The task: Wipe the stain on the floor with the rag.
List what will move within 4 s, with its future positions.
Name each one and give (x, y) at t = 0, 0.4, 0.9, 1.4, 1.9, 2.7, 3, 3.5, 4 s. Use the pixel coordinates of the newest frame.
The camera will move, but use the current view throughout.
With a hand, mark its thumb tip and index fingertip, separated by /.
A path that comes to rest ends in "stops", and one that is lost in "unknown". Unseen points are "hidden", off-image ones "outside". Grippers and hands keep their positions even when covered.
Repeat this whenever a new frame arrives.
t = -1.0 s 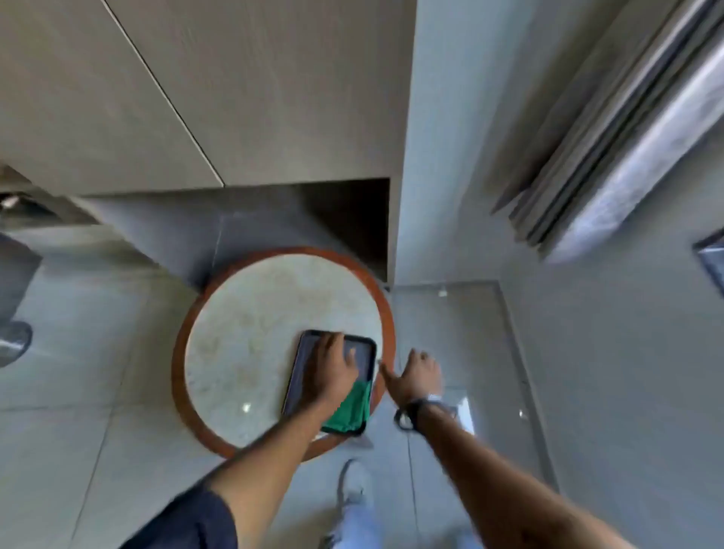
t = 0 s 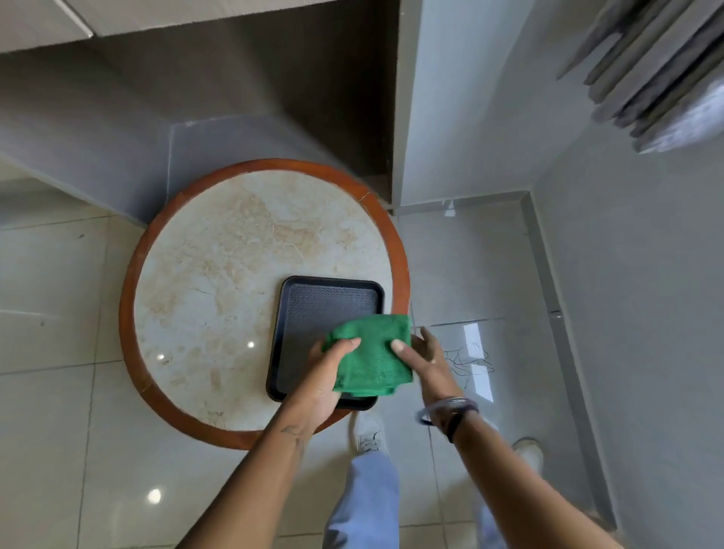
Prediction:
green folded rag: (370, 355) (498, 370) (476, 385) (460, 386) (464, 366) (505, 354) (464, 380) (453, 385) (487, 383)
left hand: (362, 341)/(363, 334) (489, 361)/(463, 343) (424, 373)/(409, 341) (417, 391)/(409, 344) (412, 393)/(409, 344) (407, 392)/(409, 344) (405, 393)/(407, 344) (405, 393)/(403, 344) (464, 374)/(457, 382)
right hand: (391, 343)/(402, 331) (497, 377)/(504, 367) (459, 403)/(473, 384) (438, 399)/(455, 384) (439, 383)/(453, 372) (474, 352)/(492, 346) (458, 397)/(460, 378) (461, 405)/(457, 384) (493, 384)/(492, 380)

